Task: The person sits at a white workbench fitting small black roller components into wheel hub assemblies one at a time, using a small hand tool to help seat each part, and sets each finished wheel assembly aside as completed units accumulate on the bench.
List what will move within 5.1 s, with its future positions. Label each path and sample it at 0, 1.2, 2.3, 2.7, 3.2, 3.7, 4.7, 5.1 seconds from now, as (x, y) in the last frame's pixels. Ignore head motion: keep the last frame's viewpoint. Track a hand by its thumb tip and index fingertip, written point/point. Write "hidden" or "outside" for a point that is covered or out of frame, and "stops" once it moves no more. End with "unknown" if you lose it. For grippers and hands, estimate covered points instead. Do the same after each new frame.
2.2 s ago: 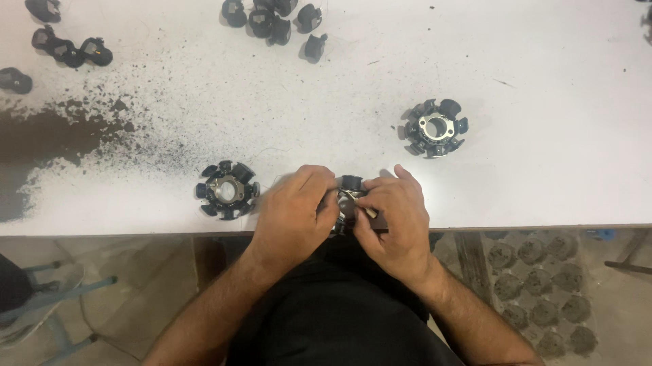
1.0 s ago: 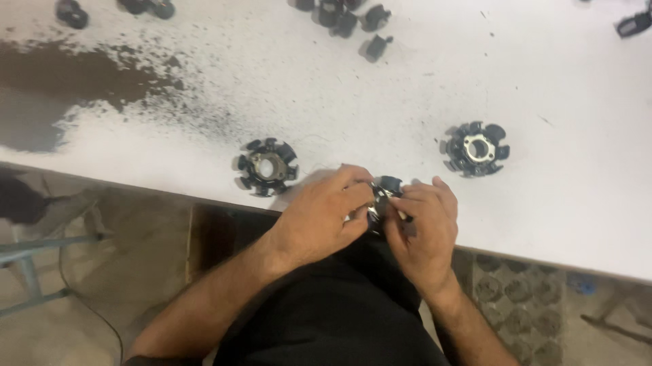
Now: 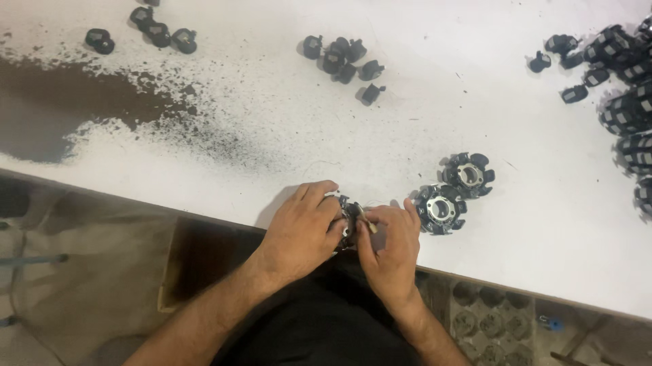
small blade with taped handle: (366, 221) (359, 231) (360, 236) (369, 228) (365, 228) (366, 224) (353, 234) (389, 226)
black wheel hub with metal center: (340, 223) (339, 218) (339, 222) (338, 224) (339, 227) (341, 231) (342, 231) (370, 224)
left hand: (346, 226)/(338, 208) (338, 225)/(337, 215) (337, 223)/(335, 219) (328, 223)/(323, 208) (332, 221)/(334, 207) (333, 226)/(335, 217) (327, 228)/(330, 217) (259, 174)/(247, 149)
right hand: (362, 221)/(368, 213) (356, 233)/(361, 225) (356, 233)/(359, 228) (363, 229)/(371, 224) (360, 228)/(366, 222) (360, 229)/(365, 218) (349, 238)/(353, 230) (380, 223)/(386, 216)

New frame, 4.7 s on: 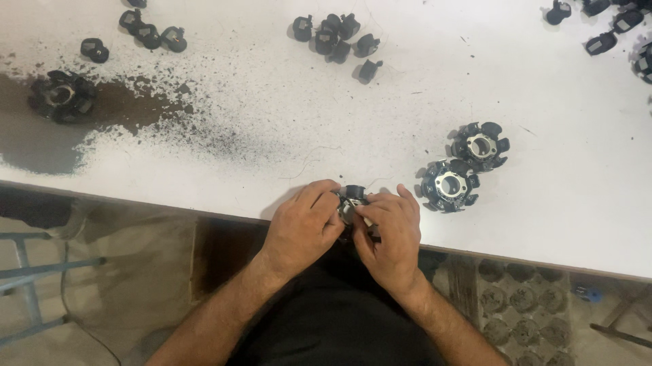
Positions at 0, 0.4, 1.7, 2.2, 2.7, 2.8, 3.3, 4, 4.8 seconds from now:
small blade with taped handle: (361, 213) (399, 202) (384, 198) (372, 196) (371, 205) (369, 207) (367, 206) (370, 209) (380, 196)
black wheel hub with metal center: (349, 211) (381, 200) (466, 172) stops
black wheel hub with metal center: (61, 97) (61, 97) (349, 196) (346, 196) (346, 194) (347, 195) (348, 195) (346, 198) (350, 203)
left hand: (334, 210)/(336, 198) (261, 162)/(246, 137) (358, 210)/(343, 198) (344, 214)/(343, 201) (348, 199)/(345, 188) (347, 199)/(345, 188) (352, 197)/(346, 193) (345, 194)/(342, 187) (347, 197)/(342, 183)
right hand: (358, 218)/(360, 209) (388, 200)/(394, 193) (383, 204)/(392, 192) (369, 201)/(376, 190) (365, 209)/(370, 197) (364, 207)/(368, 197) (363, 208)/(366, 198) (363, 205)/(364, 198) (372, 199)/(376, 190)

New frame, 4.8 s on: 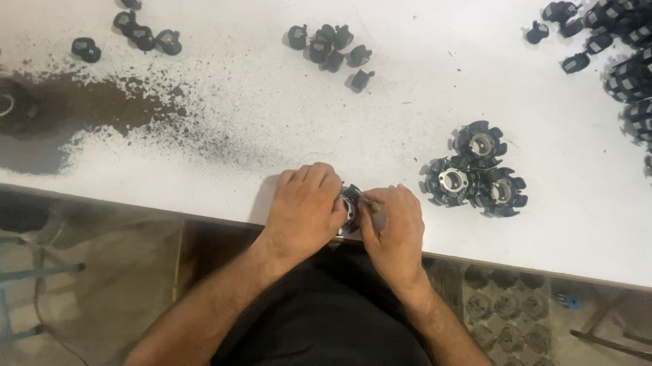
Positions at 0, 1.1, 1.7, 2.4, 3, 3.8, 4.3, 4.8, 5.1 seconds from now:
small blade with taped handle: (370, 202) (359, 215) (362, 213) (360, 214) (417, 212) (482, 218) (482, 218) (482, 213) (463, 185)
black wheel hub with metal center: (501, 191) (501, 191) (501, 191) (501, 191) (501, 191) (558, 181) (521, 150) (622, 138) (622, 138)
black wheel hub with metal center: (451, 181) (451, 181) (451, 181) (451, 181) (451, 181) (451, 181) (423, 165) hidden hidden
black wheel hub with metal center: (480, 144) (480, 144) (480, 144) (480, 144) (480, 144) (480, 144) (496, 156) hidden hidden
black wheel hub with metal center: (341, 208) (342, 212) (345, 210) (347, 210) (347, 210) (451, 172) (420, 155) (566, 132) (566, 132)
black wheel hub with metal center: (8, 106) (8, 106) (8, 106) (8, 106) (8, 106) (8, 106) (8, 106) (8, 106) outside
left hand: (338, 203)/(334, 189) (335, 201)/(333, 191) (335, 203)/(335, 192) (332, 206)/(334, 193) (355, 223)/(343, 167) (477, 206)/(485, 143) (451, 192)/(445, 121) (380, 225)/(383, 183) (68, 54)/outside
right hand: (363, 205)/(366, 196) (354, 216)/(357, 206) (357, 213)/(361, 206) (355, 214)/(358, 205) (415, 222)/(423, 213) (515, 193)/(537, 185) (489, 168)/(515, 152) (486, 224)/(495, 213) (472, 194)/(473, 190)

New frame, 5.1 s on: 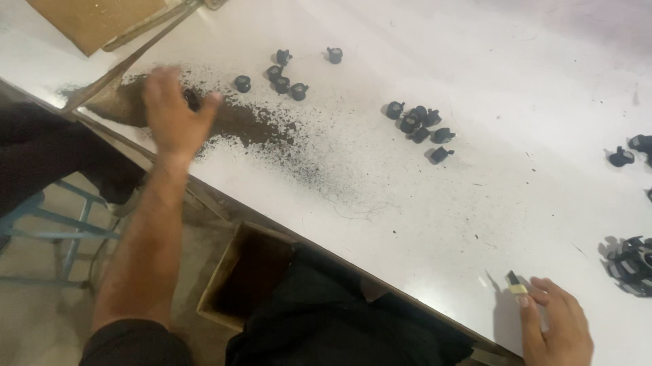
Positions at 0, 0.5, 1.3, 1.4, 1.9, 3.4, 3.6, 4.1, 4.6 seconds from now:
small blade with taped handle: (517, 285) (410, 205) (455, 271) (454, 269) (456, 265) (404, 260) (400, 260) (395, 259) (410, 250)
black wheel hub with metal center: (183, 102) (286, 161) (393, 245) (391, 247) (381, 250) (383, 248) (380, 247) stops
left hand: (233, 90)/(193, 62) (296, 184)/(279, 121) (394, 298)/(415, 251) (396, 280)/(406, 253) (381, 255)/(380, 244) (381, 248)/(379, 244) (380, 247)/(380, 242) (378, 246)/(379, 240) (370, 238)/(366, 223)
right hand: (525, 299)/(527, 295) (418, 217)/(411, 216) (452, 284)/(464, 280) (451, 281)/(462, 277) (454, 281)/(461, 267) (396, 260)/(401, 252) (394, 261)/(399, 253) (390, 258)/(392, 250) (403, 253)/(414, 246)

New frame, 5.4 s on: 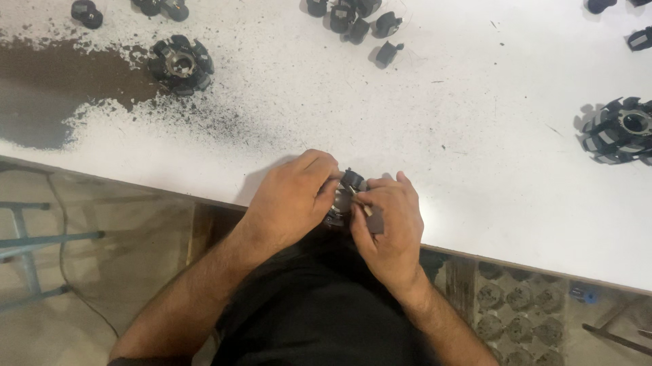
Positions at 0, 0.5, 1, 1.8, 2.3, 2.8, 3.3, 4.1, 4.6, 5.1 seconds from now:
small blade with taped handle: (362, 202) (364, 206) (362, 206) (451, 176) (450, 179) (368, 201) (360, 204) (364, 201) (377, 197) (366, 195)
black wheel hub with metal center: (341, 197) (342, 197) (342, 197) (431, 177) (462, 166) stops
black wheel hub with metal center: (181, 64) (181, 64) (181, 64) (176, 63) (293, 156) (338, 189) stops
left hand: (335, 186)/(334, 176) (335, 186)/(329, 180) (328, 191)/(324, 183) (204, 64)/(126, 7) (320, 183)/(298, 97) (343, 197)/(339, 177) (334, 198)/(332, 186) (333, 189)/(331, 188) (328, 192)/(318, 173) (333, 186)/(334, 168)
right hand: (356, 204)/(362, 194) (356, 206)/(361, 199) (355, 206)/(359, 197) (438, 181)/(450, 174) (445, 187)/(457, 180) (370, 205)/(378, 197) (354, 204)/(358, 196) (353, 201)/(357, 193) (363, 197)/(369, 190) (360, 194)/(366, 186)

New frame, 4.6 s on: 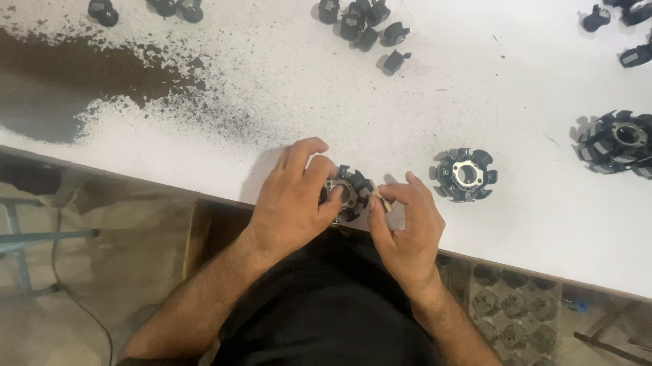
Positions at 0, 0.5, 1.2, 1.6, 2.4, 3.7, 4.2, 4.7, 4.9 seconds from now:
small blade with taped handle: (382, 199) (376, 197) (365, 205) (366, 203) (353, 194) (572, 215) (572, 215) (572, 215) (557, 214)
black wheel hub with metal center: (626, 137) (626, 137) (626, 137) (626, 137) (626, 137) (626, 137) outside hidden hidden
black wheel hub with metal center: (467, 174) (467, 174) (467, 174) (467, 174) (467, 174) outside outside outside outside
black wheel hub with metal center: (344, 193) (346, 193) (349, 198) (349, 198) (347, 200) outside outside hidden hidden
left hand: (338, 191)/(330, 173) (343, 186)/(345, 169) (340, 189)/(341, 175) (339, 189)/(339, 175) (333, 199)/(334, 186) outside outside (482, 194)/(498, 159) (345, 240)/(359, 193)
right hand: (373, 197)/(379, 190) (369, 194)/(375, 187) (360, 206)/(367, 197) (360, 204)/(365, 196) (352, 203)/(356, 196) outside outside (621, 213)/(645, 206) (532, 228)/(544, 215)

